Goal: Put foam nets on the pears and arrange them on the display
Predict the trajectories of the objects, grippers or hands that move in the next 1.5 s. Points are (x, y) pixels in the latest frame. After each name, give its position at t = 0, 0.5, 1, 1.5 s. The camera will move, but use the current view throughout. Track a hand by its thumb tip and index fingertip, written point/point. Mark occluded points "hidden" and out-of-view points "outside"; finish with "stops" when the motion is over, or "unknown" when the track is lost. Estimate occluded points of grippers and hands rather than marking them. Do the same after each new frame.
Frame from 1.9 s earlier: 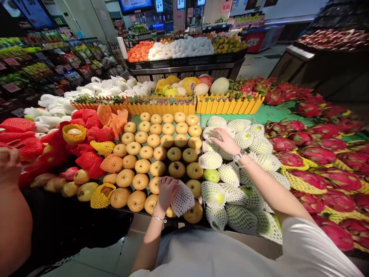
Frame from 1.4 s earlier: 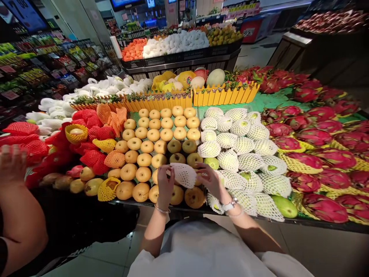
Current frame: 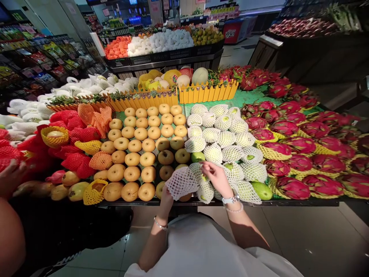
white foam net: (183, 182) (172, 177) (176, 177) (180, 177)
green mango: (198, 158) (194, 157) (208, 156) (202, 164)
left hand: (180, 186)/(179, 180) (169, 184)/(168, 180) unknown
right hand: (201, 168)/(196, 164) (191, 160)/(200, 152) (205, 157)/(214, 149) (204, 170)/(211, 158)

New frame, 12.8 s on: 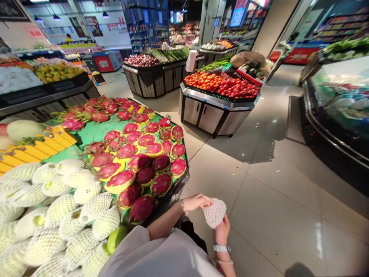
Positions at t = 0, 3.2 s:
white foam net: (214, 212) outside
green mango: (117, 239) outside
left hand: (204, 206)/(209, 214) outside
right hand: (216, 212)/(215, 208) outside

